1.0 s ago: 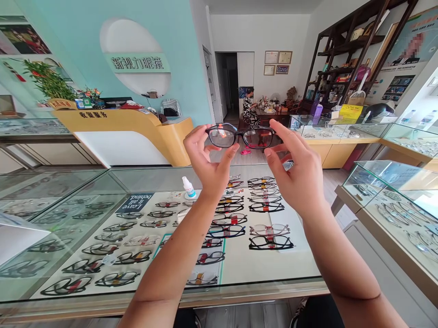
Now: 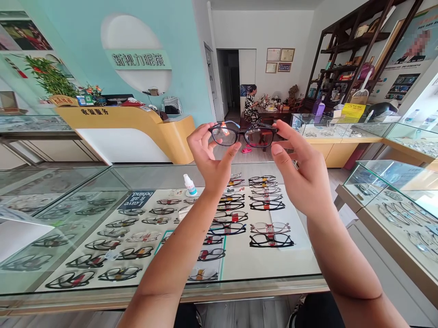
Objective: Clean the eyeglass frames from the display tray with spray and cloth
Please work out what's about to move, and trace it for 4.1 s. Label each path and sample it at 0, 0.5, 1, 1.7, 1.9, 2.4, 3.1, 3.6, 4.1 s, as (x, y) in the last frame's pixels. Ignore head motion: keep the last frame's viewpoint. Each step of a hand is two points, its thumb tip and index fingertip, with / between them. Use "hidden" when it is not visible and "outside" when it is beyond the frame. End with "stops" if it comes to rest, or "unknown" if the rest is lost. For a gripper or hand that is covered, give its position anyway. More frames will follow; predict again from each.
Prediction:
dark oval-rimmed eyeglasses: (242, 135) (245, 163) (246, 188) (246, 187) (250, 191) (248, 194) (251, 188) (245, 190) (270, 202)
left hand: (240, 149)/(208, 126) (240, 173)/(210, 154) (243, 194)/(222, 180) (244, 195)/(225, 178) (250, 201)/(231, 182) (254, 203)/(242, 184) (250, 197)/(246, 197) (245, 191)/(244, 191) (263, 201)/(262, 203)
right hand: (272, 150)/(271, 117) (284, 162)/(274, 156) (272, 186)/(267, 185) (271, 186)/(266, 185) (263, 194)/(261, 189) (261, 195)/(257, 199) (260, 192)/(257, 195) (256, 201)/(250, 195) (294, 166)/(293, 177)

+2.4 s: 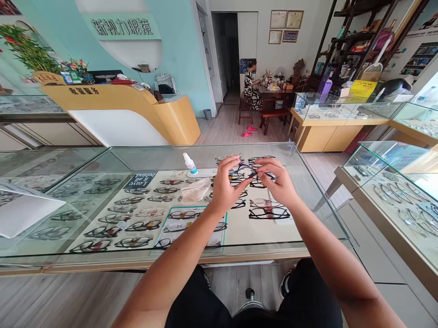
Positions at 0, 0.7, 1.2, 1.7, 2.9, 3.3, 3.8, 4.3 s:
dark oval-rimmed eyeglasses: (246, 170) (249, 166) (243, 167) (268, 180) (265, 193) stops
black eyeglasses with red tag: (258, 185) (258, 185) (258, 185) (258, 185) (258, 185) (271, 181) (271, 174) (245, 167)
left hand: (252, 179)/(240, 161) (248, 173)/(244, 174) (243, 168)/(242, 169) (261, 179)/(260, 180) (264, 183)/(265, 183) (264, 181)/(265, 180) (269, 174)/(264, 174) (245, 167)/(241, 168)
right hand: (258, 172)/(255, 176) (258, 169)/(255, 172) (254, 178)/(248, 172) (294, 144)/(291, 156) unknown

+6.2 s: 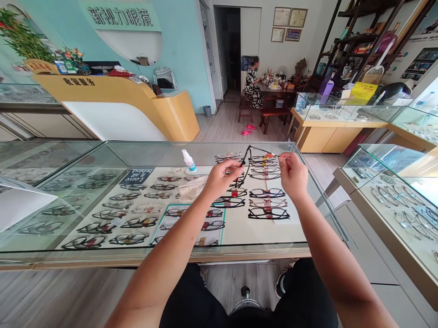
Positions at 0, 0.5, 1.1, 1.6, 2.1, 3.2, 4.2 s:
black eyeglasses with red tag: (246, 166) (248, 168) (253, 169) (228, 154) (233, 157) (262, 165) (251, 177)
small white spray bottle: (190, 161) (190, 161) (190, 161) (190, 161) (190, 161) hidden (234, 174)
left hand: (245, 168)/(242, 168) (248, 172)/(245, 171) (256, 175)/(251, 176) (233, 157)/(228, 160) (237, 161)/(233, 164) unknown
right hand: (279, 158)/(279, 161) (267, 166)/(271, 166) (266, 176)/(266, 155) (261, 169)/(266, 163) (260, 172)/(264, 167) (256, 173)/(255, 172) (250, 184)/(244, 190)

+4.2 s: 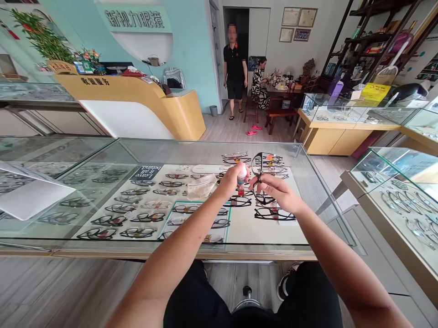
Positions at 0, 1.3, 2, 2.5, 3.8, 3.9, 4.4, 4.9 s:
black eyeglasses with red tag: (259, 177) (272, 166) (272, 166) (271, 166) (271, 165) (270, 165) (264, 172) (257, 175)
small white spray bottle: (242, 173) hidden (188, 159) stops
off-white cleaning cloth: (202, 187) (202, 187) (202, 187) (205, 186) (199, 154) (208, 156) (245, 170) (252, 167)
right hand: (258, 183)/(251, 189) (272, 169)/(263, 172) (272, 169)/(263, 174) (271, 170)/(263, 175) (272, 168)/(263, 174) (272, 169)/(264, 176) (265, 177)/(254, 182) (259, 180)/(249, 187)

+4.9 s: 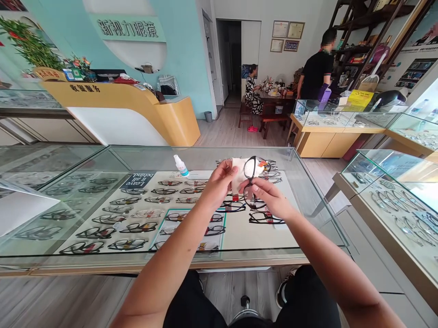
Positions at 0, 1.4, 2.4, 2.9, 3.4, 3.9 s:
left hand: (241, 167)/(234, 172) (253, 183)/(246, 185) (243, 175)/(244, 175) (253, 186)/(248, 177) (239, 167)/(243, 179) (239, 167)/(243, 179)
right hand: (252, 185)/(242, 193) (250, 187)/(244, 201) (252, 185)/(249, 202) (249, 186)/(246, 205) stops

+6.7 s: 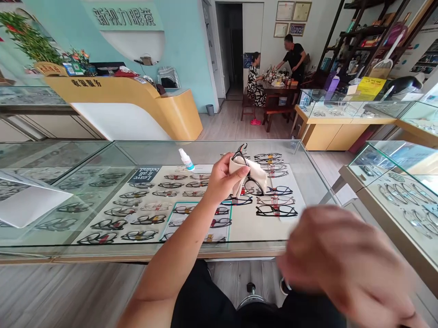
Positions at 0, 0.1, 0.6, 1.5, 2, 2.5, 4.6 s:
black eyeglasses with red tag: (247, 172) (248, 173) (253, 174) (257, 173) (252, 175) (256, 173) (271, 164)
off-white cleaning cloth: (246, 172) (248, 172) (252, 169) (254, 166) (250, 173) (255, 164) hidden
left hand: (254, 169)/(241, 166) (255, 170)/(242, 166) (264, 175)/(253, 168) (262, 171)/(257, 165) (250, 160)/(246, 172) (261, 173)/(255, 162) unknown
right hand: (302, 271)/(278, 282) (274, 196)/(260, 202) (257, 177)/(258, 186) (261, 174)/(260, 182) (253, 183)/(250, 186) (259, 174)/(257, 184) (275, 163)/(270, 170)

